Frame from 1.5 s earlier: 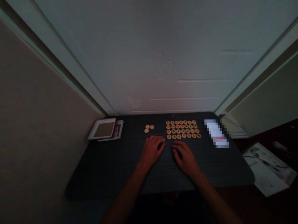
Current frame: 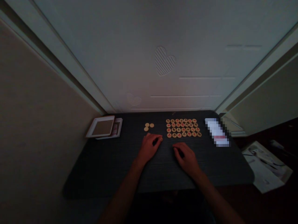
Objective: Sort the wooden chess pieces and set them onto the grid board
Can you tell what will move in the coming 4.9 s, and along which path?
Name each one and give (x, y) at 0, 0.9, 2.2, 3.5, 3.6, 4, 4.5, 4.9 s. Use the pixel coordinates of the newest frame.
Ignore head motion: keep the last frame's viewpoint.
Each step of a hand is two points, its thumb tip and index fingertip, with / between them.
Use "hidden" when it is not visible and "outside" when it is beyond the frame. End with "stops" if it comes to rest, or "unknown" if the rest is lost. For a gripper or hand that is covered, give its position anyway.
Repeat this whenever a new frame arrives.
round wooden chess piece: (161, 138) (164, 135) (162, 121) stops
round wooden chess piece: (152, 125) (152, 125) (152, 125) (170, 148) stops
left hand: (161, 139)/(162, 137) (162, 142)/(166, 137) (161, 131)/(164, 122) (171, 148)/(172, 147) (171, 149)/(173, 147) (171, 151)/(175, 146) (172, 148)/(170, 147) (171, 147)/(171, 147)

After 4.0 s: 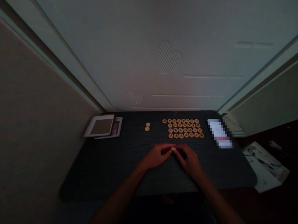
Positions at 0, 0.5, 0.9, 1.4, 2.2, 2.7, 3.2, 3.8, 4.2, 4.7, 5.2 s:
round wooden chess piece: (174, 149) (174, 149) (175, 150) (174, 148) (170, 148) (161, 131) (165, 126) stops
round wooden chess piece: (147, 129) (147, 129) (147, 129) (147, 129) (147, 129) (147, 129) (147, 129) (147, 129) (147, 129) (147, 129) (152, 134)
left hand: (173, 152)/(177, 147) (175, 149)/(173, 148) (174, 149)/(173, 148) (175, 149)/(172, 148) (170, 151)/(173, 149) (161, 141)/(164, 132) (165, 137)/(167, 127) (166, 136)/(167, 127) (166, 136)/(167, 127) (151, 129)/(145, 122) (156, 135)/(153, 130)

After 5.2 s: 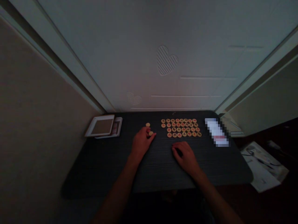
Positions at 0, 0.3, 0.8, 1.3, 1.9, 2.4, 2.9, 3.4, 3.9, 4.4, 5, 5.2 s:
round wooden chess piece: (151, 133) (170, 145) (171, 146) (173, 148) (171, 146) (169, 147) (163, 130) stops
round wooden chess piece: (148, 124) (148, 124) (148, 124) (148, 124) (148, 124) (148, 124) (148, 124) (148, 124) (148, 124) (148, 124) (158, 136) (165, 143)
left hand: (155, 135)/(152, 130) (171, 146)/(171, 144) (172, 147)/(173, 145) (173, 147)/(173, 146) (170, 150)/(172, 145) (168, 150)/(172, 148) (161, 137)/(164, 133) (161, 137)/(164, 132) (160, 137)/(163, 132) (156, 133)/(157, 126) (159, 138)/(161, 136) (166, 145)/(168, 142)

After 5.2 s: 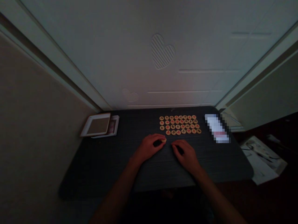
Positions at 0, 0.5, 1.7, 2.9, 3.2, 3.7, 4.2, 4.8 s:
round wooden chess piece: (164, 141) (172, 146) (172, 143) (169, 144) (160, 137) (161, 134) stops
left hand: (164, 143)/(166, 140) (172, 147)/(173, 145) (172, 146)/(175, 142) (167, 146)/(169, 144) (160, 140)/(161, 138) (160, 138)/(162, 137) (160, 138)/(163, 135) (161, 138)/(165, 135)

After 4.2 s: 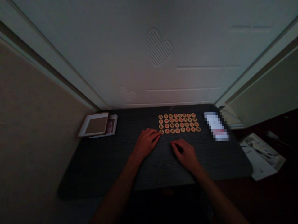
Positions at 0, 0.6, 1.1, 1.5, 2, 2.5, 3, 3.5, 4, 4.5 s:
left hand: (159, 137)/(162, 134) (160, 137)/(164, 133) (160, 137)/(163, 131) (161, 137)/(163, 128) (161, 137)/(164, 130) (162, 138)/(165, 131) (164, 140)/(168, 131) (176, 144)/(179, 133) (176, 143)/(179, 131) (176, 142)/(179, 130)
right hand: (174, 146)/(170, 144) (174, 146)/(170, 144) (174, 146)/(170, 144) (174, 146)/(170, 144) (174, 146)/(170, 144) (180, 142)/(177, 138) (188, 139)/(187, 130) stops

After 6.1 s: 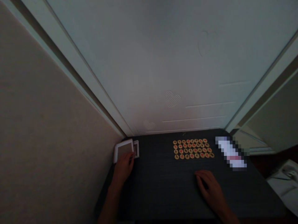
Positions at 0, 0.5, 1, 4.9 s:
white box tray with brown inside: (124, 151) (131, 143) (165, 140) (162, 140)
white box tray with folded chessboard sheet: (136, 149) (136, 149) (136, 149) (178, 177)
left hand: (133, 158)/(135, 155) (136, 157)/(140, 151) (162, 156)/(167, 155) (173, 190)/(174, 181)
right hand: (199, 180)/(195, 175) (200, 178)/(196, 174) (200, 177)/(196, 173) (188, 186)/(184, 181)

